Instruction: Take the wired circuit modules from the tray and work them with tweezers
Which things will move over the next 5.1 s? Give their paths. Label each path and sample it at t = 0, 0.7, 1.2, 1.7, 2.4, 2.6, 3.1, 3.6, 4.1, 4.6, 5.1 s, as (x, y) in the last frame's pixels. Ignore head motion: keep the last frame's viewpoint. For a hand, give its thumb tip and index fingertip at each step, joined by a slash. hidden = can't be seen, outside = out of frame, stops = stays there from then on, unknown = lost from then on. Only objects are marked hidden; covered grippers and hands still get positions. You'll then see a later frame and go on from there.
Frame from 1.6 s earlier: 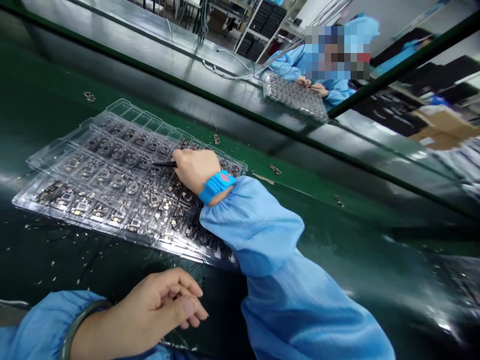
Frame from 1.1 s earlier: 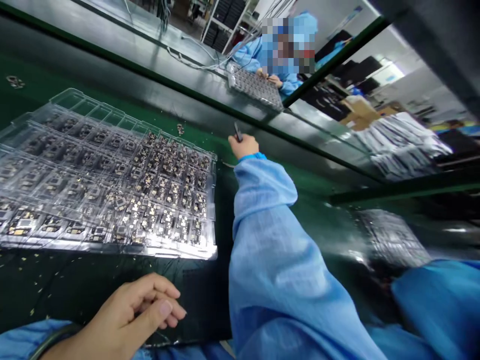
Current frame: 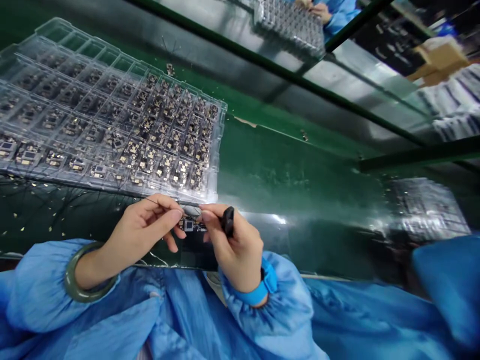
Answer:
black tweezers: (228, 220) (234, 252) (310, 253) (270, 240) (271, 238) (270, 238) (274, 238) (271, 239) (256, 244) (250, 237) (245, 235)
wired circuit module: (192, 224) (191, 227) (193, 251) (196, 261) (194, 261) (194, 262) (195, 262) (197, 259) (194, 239) (193, 236) (192, 234)
left hand: (181, 212)/(180, 215) (190, 218)/(185, 219) (192, 236)/(191, 240) (209, 246)/(206, 252) (208, 243)/(204, 249) (207, 244)/(204, 250) (208, 244)/(205, 251) (208, 242)/(205, 249) (208, 228)/(203, 232) (203, 226)/(200, 231) (203, 223)/(200, 228)
right hand: (207, 215)/(199, 210) (212, 231)/(212, 217) (315, 244)/(273, 235) (250, 226)/(257, 229) (251, 224)/(256, 229) (250, 223)/(256, 229) (260, 224)/(260, 226) (270, 231)/(262, 230) (245, 232)/(245, 228) (240, 224)/(241, 219) (238, 222)/(238, 217)

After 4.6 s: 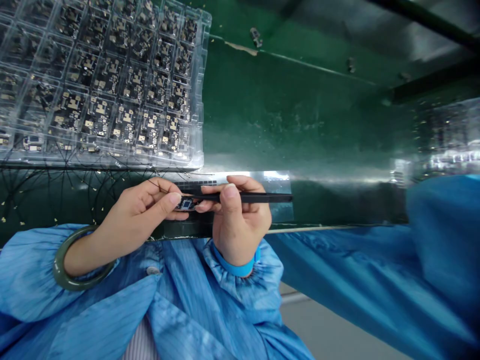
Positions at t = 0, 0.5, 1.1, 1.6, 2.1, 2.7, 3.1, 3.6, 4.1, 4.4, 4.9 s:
black tweezers: (240, 198) (234, 196) (231, 196) (234, 201) (224, 212) (212, 224) (231, 229) (224, 238) hidden (47, 76) (49, 72)
wired circuit module: (188, 204) (187, 202) (184, 200) (184, 200) (187, 203) (183, 205) (193, 212) (192, 219) hidden hidden hidden
left hand: (182, 193)/(181, 199) (182, 190)/(181, 196) (179, 187)/(179, 194) (177, 188)/(177, 195) (178, 189)/(178, 196) (178, 197)/(170, 199) (185, 205)/(181, 206) (172, 204)/(180, 209) (181, 230)/(189, 206) (174, 205)/(181, 209) (178, 207)/(182, 225)
right hand: (226, 184)/(229, 178) (225, 183)/(225, 177) (221, 181)/(225, 175) (217, 187)/(223, 179) unknown

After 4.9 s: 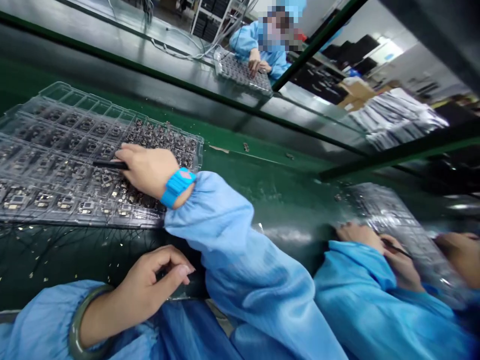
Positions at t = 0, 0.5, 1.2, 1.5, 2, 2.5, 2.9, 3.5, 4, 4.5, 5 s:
black tweezers: (113, 164) (207, 169) (197, 166) (194, 165) (195, 158) (195, 153) (196, 151) (195, 170) (198, 250) (205, 276) (225, 276)
wired circuit module: hidden hidden hidden hidden hidden hidden hidden (131, 242) (158, 268) (166, 275) (180, 261)
clear plastic compartment tray: (101, 145) (104, 154) (104, 154) (106, 154) (105, 153) (105, 149) (105, 150) (99, 150) (103, 144) stops
left hand: (187, 262)/(187, 280) (190, 264)/(187, 283) (177, 271)/(182, 273) (95, 229)/(101, 225) (113, 220)/(111, 214) (103, 225)/(109, 219) (100, 226)/(105, 228) (102, 265)/(105, 267) (138, 269)/(146, 260) (157, 267)/(154, 276) (165, 258)/(167, 258)
right hand: (126, 161)/(122, 158) (199, 170)/(207, 177) (185, 169)/(194, 174) (183, 169)/(195, 170) (187, 171)/(192, 172) (188, 168)/(193, 170) (187, 165)/(194, 168) (182, 177)/(191, 183) (168, 258)/(173, 266) (174, 272)/(175, 282) (192, 262)/(192, 270)

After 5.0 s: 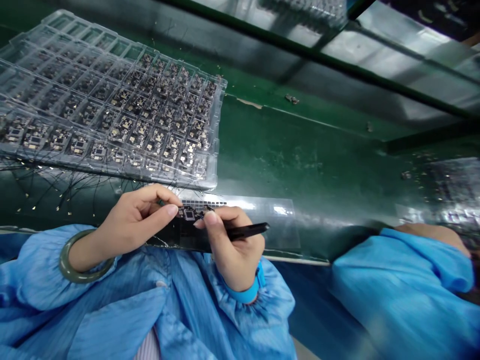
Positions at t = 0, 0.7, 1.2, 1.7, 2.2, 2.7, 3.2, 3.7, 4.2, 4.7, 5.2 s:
black tweezers: (241, 232) (238, 238) (235, 247) (243, 253) (248, 246) (251, 251) (281, 223) (275, 222) (275, 221) (258, 226) (255, 225)
wired circuit module: (192, 213) (196, 214) (197, 215) (199, 218) (200, 218) (203, 223) (218, 250) (212, 249) (211, 248) (210, 245) (209, 244)
left hand: (176, 208)/(178, 209) (179, 208)/(182, 205) (178, 211)/(181, 208) (185, 207)/(183, 207) (185, 210)/(184, 214) (186, 214)/(186, 218) (206, 237)/(206, 244) (203, 237)/(203, 242) (203, 237)/(202, 241) (202, 233)/(201, 238) (203, 232)/(203, 237)
right hand: (205, 215)/(204, 222) (208, 216)/(205, 223) (206, 221)/(206, 224) (208, 226)/(209, 226) (213, 223)/(212, 226) (220, 229)/(218, 231) (261, 210)/(261, 211) (250, 210)/(256, 214) (250, 208)/(255, 211) (236, 219)/(237, 218) (229, 217)/(232, 217)

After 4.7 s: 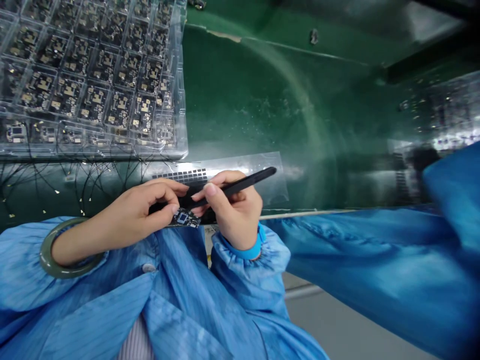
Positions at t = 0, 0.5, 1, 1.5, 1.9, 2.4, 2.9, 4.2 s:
black tweezers: (234, 187) (231, 187) (237, 215) (217, 207) (205, 219) (176, 226) hidden (26, 100)
wired circuit module: (186, 218) (185, 217) (184, 213) (183, 202) (169, 206) (135, 215) (44, 182) hidden
left hand: (176, 207)/(177, 212) (177, 206)/(178, 211) (177, 203)/(176, 210) (172, 193)/(173, 199) (160, 194)/(161, 188) (119, 199)/(122, 214) (19, 167)/(38, 184) outside
right hand: (207, 184)/(211, 183) (201, 184)/(206, 183) (192, 204)/(195, 202) (195, 200)/(195, 200) (175, 205)/(177, 212) (131, 227)/(130, 218) unknown

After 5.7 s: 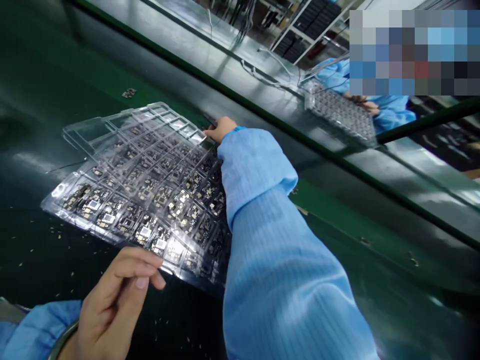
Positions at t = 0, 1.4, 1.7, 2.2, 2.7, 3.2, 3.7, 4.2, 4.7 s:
black tweezers: (211, 125) outside outside outside outside outside outside outside outside
left hand: (141, 273)/(155, 274) outside outside outside outside outside outside outside outside
right hand: (204, 133)/(209, 131) outside outside outside outside outside outside outside outside

